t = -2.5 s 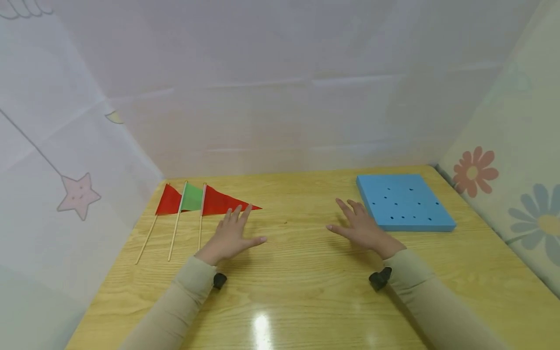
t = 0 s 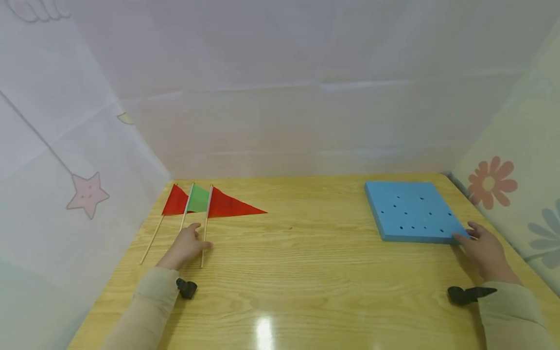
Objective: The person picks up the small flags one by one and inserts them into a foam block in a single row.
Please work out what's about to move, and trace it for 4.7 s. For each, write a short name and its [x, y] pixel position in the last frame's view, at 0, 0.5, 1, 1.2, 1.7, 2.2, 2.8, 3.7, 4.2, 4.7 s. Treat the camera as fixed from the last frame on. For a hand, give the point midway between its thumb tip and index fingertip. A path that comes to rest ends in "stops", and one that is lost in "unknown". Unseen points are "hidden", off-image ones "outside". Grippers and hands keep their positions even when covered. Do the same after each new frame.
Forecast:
blue foam block: [415, 211] [414, 210] [406, 210] [402, 211] [376, 212] [342, 213] [316, 213] [293, 214] stops
small red flag: [223, 205] [223, 204] [226, 205] [224, 205] [225, 195] [224, 179] [231, 160] [256, 164] [255, 163] [264, 169]
left hand: [210, 235] [208, 241] [205, 241] [207, 238] [214, 232] [217, 221] [234, 205] [265, 196] [264, 198] [266, 203]

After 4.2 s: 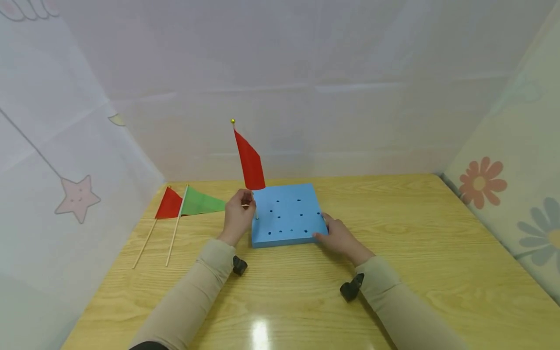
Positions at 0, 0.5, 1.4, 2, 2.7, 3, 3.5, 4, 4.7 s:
left hand: [259, 199] [261, 205] [224, 208] [197, 214] [173, 229] [169, 234] [170, 242] [173, 247] unknown

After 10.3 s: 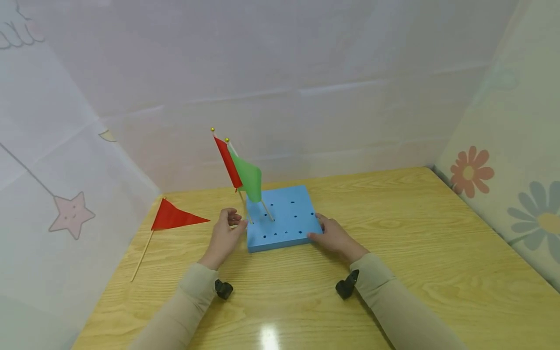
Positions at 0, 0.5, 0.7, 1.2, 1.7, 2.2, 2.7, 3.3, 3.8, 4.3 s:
left hand: [247, 216] [228, 220] [222, 221] [212, 222] [206, 225] [198, 228] [186, 232] [168, 238] [157, 243] unknown

